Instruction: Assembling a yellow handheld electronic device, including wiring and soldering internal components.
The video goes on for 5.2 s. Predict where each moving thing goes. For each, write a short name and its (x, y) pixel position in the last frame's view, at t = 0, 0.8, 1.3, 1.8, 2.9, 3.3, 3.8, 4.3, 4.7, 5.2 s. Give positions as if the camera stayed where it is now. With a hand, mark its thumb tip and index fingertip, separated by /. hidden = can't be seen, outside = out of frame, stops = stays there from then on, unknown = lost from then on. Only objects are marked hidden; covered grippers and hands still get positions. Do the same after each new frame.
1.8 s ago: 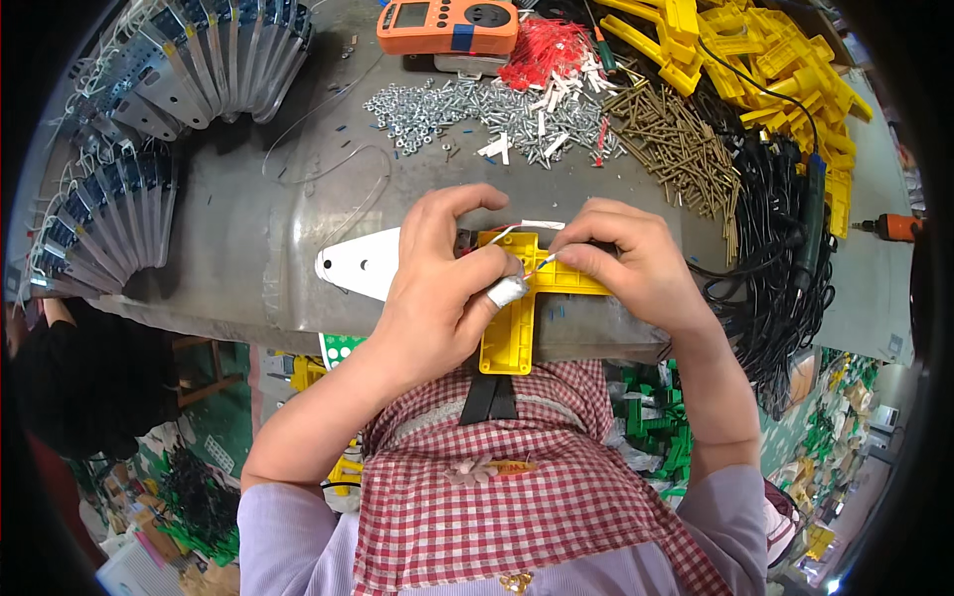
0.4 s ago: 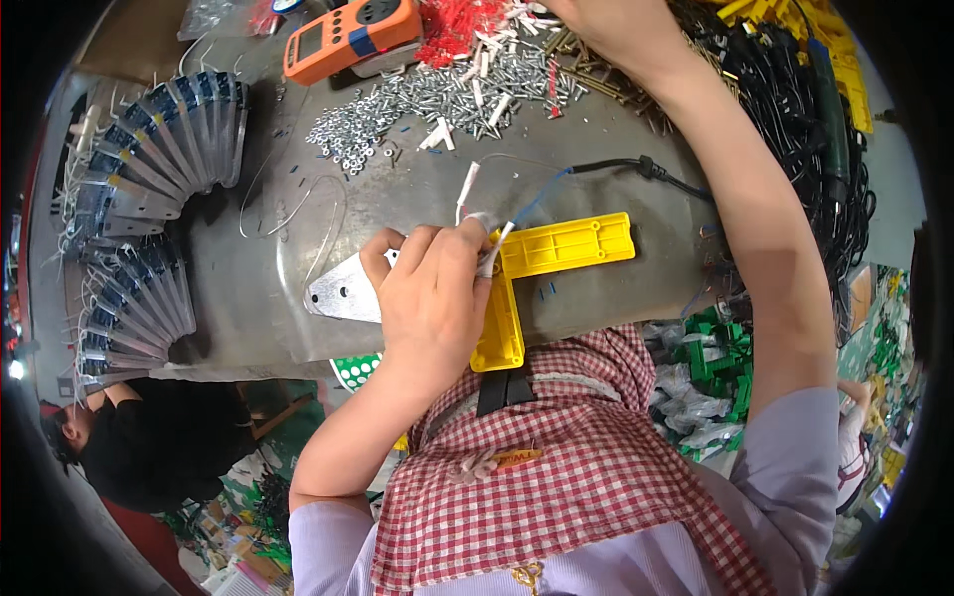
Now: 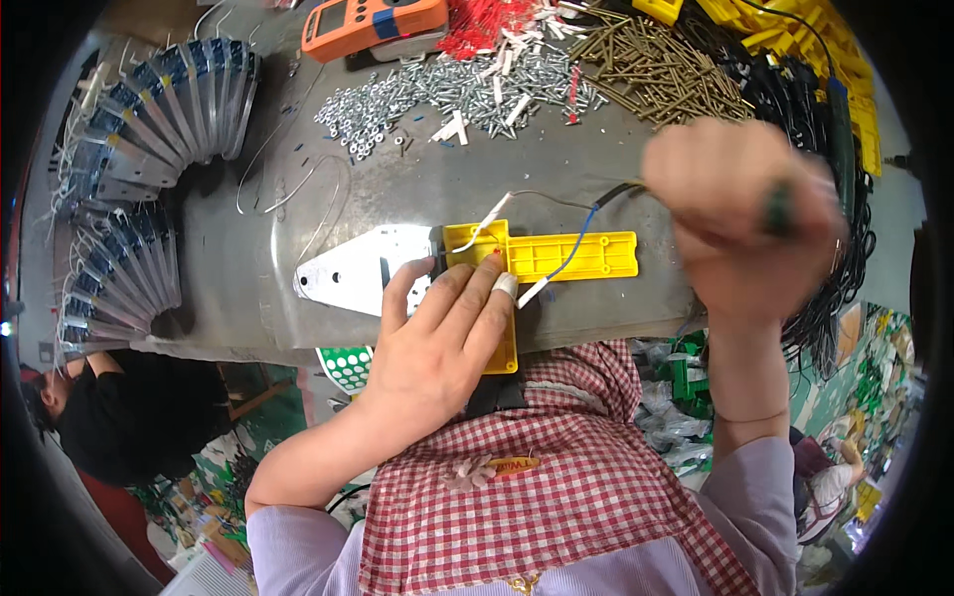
yellow device body with metal heating plate: (455, 256) (453, 260) (430, 231) (430, 231) (471, 241) (476, 252) (449, 244) (447, 259) stops
yellow plastic housing cover: hidden hidden hidden hidden hidden hidden hidden hidden outside (617, 64)
black power cord: (619, 191) (619, 191) (619, 191) (619, 191) (625, 263) (680, 263) (677, 254) (658, 255) stops
small green-handled screwdriver: (777, 209) (603, 214) (538, 236) hidden hidden hidden hidden outside stops
left hand: (480, 324)/(495, 284) (502, 329)/(506, 287) (458, 360)/(443, 286) (624, 219)/(610, 180) (507, 307)/(562, 268) (506, 288)/(515, 250) (501, 347)/(506, 303) (495, 380)/(492, 320) (487, 374)/(496, 323) (486, 369)/(493, 313)
right hand: (791, 180)/(732, 240) (563, 210)/(534, 283) (535, 160)/(534, 260) (497, 234)/(476, 230) (648, 284)/(647, 255) (551, 284)/(545, 255) (533, 270)/(513, 239) (612, 5)/outside outside (653, 142)/(614, 99)

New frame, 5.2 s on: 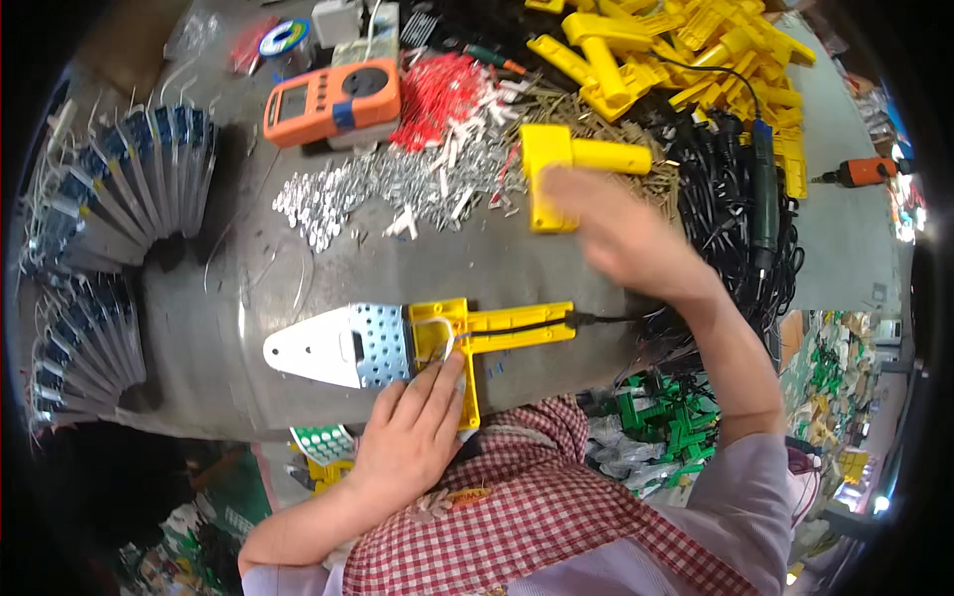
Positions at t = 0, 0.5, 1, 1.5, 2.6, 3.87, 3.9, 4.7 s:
yellow device body with metal heating plate: (410, 341) (414, 347) (417, 344) (393, 358) stops
yellow plastic housing cover: (559, 161) (672, 297) (641, 296) (467, 360) (448, 348) stops
left hand: (449, 435)/(451, 388) (456, 425)/(457, 385) (462, 421)/(463, 385) (432, 468)/(445, 434) (451, 248)/(465, 230) (441, 457)/(451, 437) (442, 454)/(452, 434) (440, 234)/(452, 212)
right hand: (587, 224)/(554, 188) (608, 336)/(602, 277) (604, 325)/(598, 265) (520, 350)/(511, 296) (536, 212)/(534, 196) (447, 309)/(447, 294) (426, 297)/(431, 282) (513, 216)/(510, 209)

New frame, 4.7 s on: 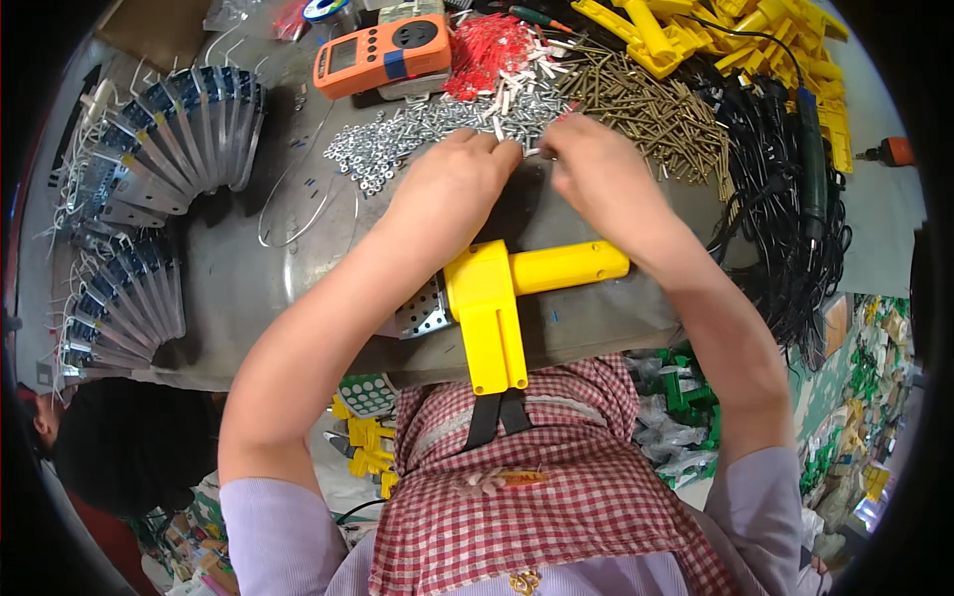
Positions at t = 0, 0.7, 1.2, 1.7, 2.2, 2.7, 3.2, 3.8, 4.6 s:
yellow device body with metal heating plate: (441, 298) (499, 321) (458, 272) (499, 328) (479, 301) (486, 334) (503, 292) (429, 275) (446, 278)
yellow plastic housing cover: (495, 291) (502, 331) (508, 352) (543, 285) (495, 298) (492, 337) (518, 289) (487, 370) (471, 269)
dark green electric screwdriver: (811, 171) (811, 171) (811, 171) (811, 171) (811, 171) (811, 171) (816, 168) (784, 199) (758, 292)
long brass screw: hidden hidden hidden (632, 190) (550, 315) hidden hidden hidden hidden
left hand: (488, 179)/(501, 157) (575, 251)/(599, 222) (566, 272)/(587, 233) (609, 214)/(597, 171) (486, 235)/(510, 207) (500, 258)/(546, 227) (511, 288)/(534, 243) (552, 297)/(567, 247) (577, 298)/(566, 266)
right hand: (561, 161)/(557, 155) (601, 305)/(598, 271) (657, 140)/(652, 128) (641, 210)/(639, 192) (556, 336)/(563, 319) (544, 319)/(549, 311) (823, 198)/(841, 187) (748, 198)/(742, 126) (690, 303)/(733, 129)

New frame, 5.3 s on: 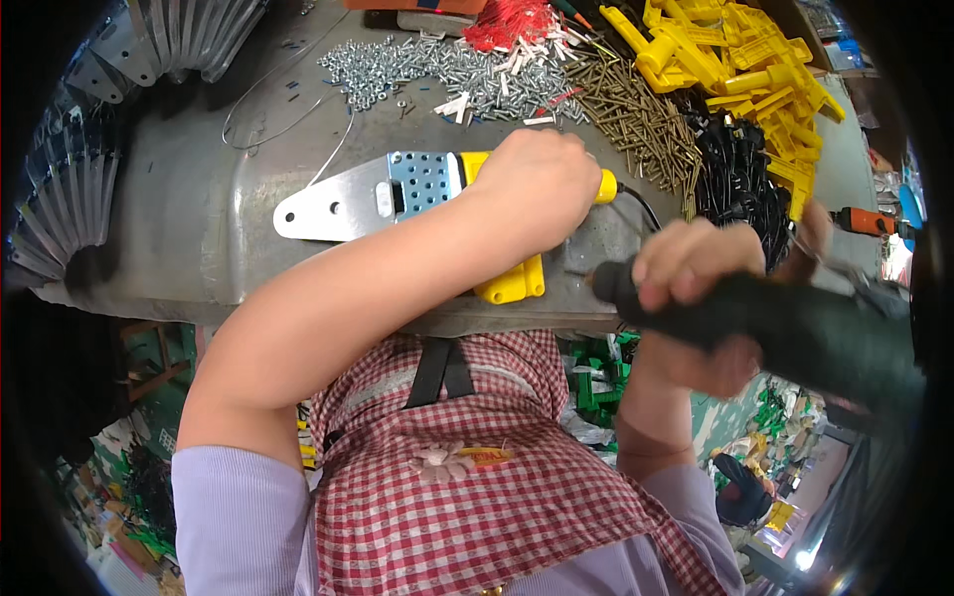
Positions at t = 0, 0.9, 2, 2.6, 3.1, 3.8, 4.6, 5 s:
yellow device body with metal heating plate: (450, 177) (494, 223) (475, 280) (474, 271) (455, 264) stops
yellow plastic housing cover: (510, 271) (517, 219) (510, 306) (509, 291) (509, 272) (510, 263) stops
dark green electric screwdriver: (768, 320) (639, 460) (691, 149) (729, 201) (683, 243) (675, 238) stops
left hand: (572, 202)/(567, 176) (506, 257)/(520, 153) (475, 304)/(527, 282) (459, 301)/(509, 252) (445, 306)/(449, 181) (374, 111)/(388, 91) (421, 247)/(421, 231) (420, 251)/(417, 230)
right hand: (765, 381)/(763, 210) (581, 432)/(585, 290) (635, 268)/(649, 96) (774, 241)/(765, 130) (742, 246)/(719, 211) (733, 244)/(709, 207) stops

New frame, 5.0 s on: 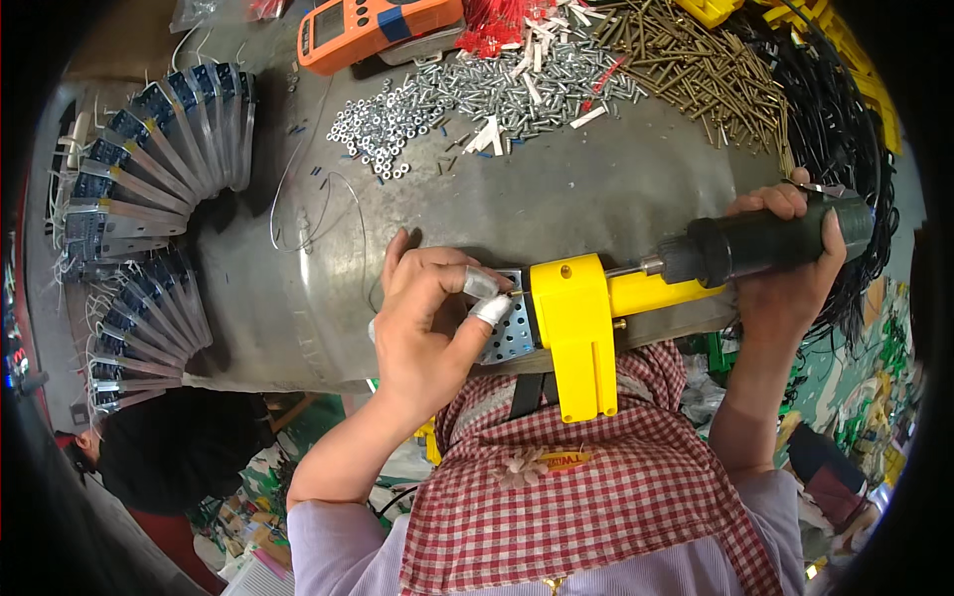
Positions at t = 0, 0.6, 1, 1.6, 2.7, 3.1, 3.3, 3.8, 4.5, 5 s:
yellow device body with metal heating plate: (531, 308) (530, 308) (533, 307) (537, 310) (530, 294) (530, 294) (530, 294) (516, 297) (513, 298) (509, 293)
yellow plastic housing cover: (578, 316) (578, 316) (578, 316) (574, 319) (580, 307) (580, 307) (580, 307) (580, 307) (563, 308) (568, 300)
dark green electric screwdriver: (760, 243) (762, 242) (762, 244) (771, 239) (773, 269) (767, 264) (765, 269) (762, 271) (763, 273) (797, 252)
left hand: (495, 304)/(484, 288) (494, 306)/(487, 289) (497, 303)/(487, 291) (500, 308)/(504, 289) (397, 203)/(374, 181) (395, 192)/(401, 172) (421, 235)/(421, 220) (494, 335)/(480, 335) (500, 339)/(500, 327) (503, 338)/(497, 320)
right hand: (834, 221)/(798, 170) (833, 220)/(800, 170) (833, 224)/(804, 179) (833, 221)/(809, 179) (836, 257)/(814, 200) (832, 250)/(805, 195) (831, 253)/(803, 200) (833, 259)/(807, 206) (830, 263)/(804, 211) (852, 218)/(814, 173)

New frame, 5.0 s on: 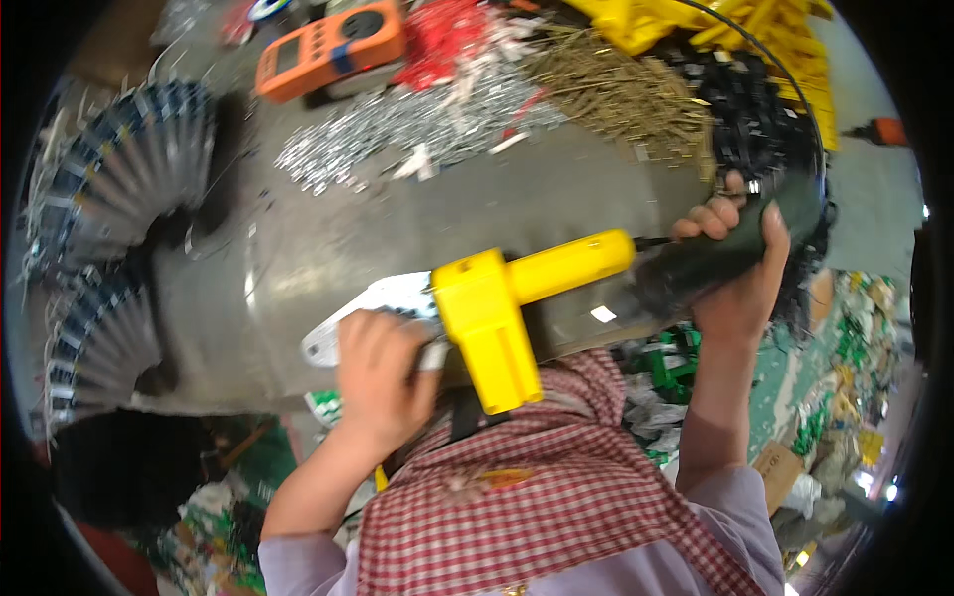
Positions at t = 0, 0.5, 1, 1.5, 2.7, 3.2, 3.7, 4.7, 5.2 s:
yellow device body with metal heating plate: (435, 307) (325, 320) (236, 298) (219, 295) (219, 295) (235, 293) (173, 327) hidden hidden
yellow plastic housing cover: (489, 308) (364, 275) (221, 262) (202, 263) (202, 263) (215, 265) (162, 300) hidden hidden
black power cord: (653, 241) (651, 106) (245, 16) (216, 100) (216, 100) (216, 100) (122, 105) hidden hidden
dark green electric screwdriver: (723, 253) (817, 163) (817, 163) (817, 163) (817, 163) (817, 163) (817, 163) hidden hidden
green and white sticker strip: (324, 405) (324, 405) (324, 405) (360, 397) (339, 400) (341, 411) stops
left hand: (433, 353)/(426, 335) (294, 338)/(268, 315) (221, 341)/(207, 323) (377, 405)/(369, 379) (356, 412)/(351, 392) (274, 353)/(247, 352) (174, 295)/(130, 247) (235, 427)/(228, 429) (300, 374)/(270, 345)
right hand: (776, 211)/(734, 176) (763, 150)/(759, 130) outside (341, 185)/(348, 153) (371, 390)/(365, 387) (220, 216)/(217, 215) outside (505, 82)/(491, 64) (507, 281)/(504, 256)

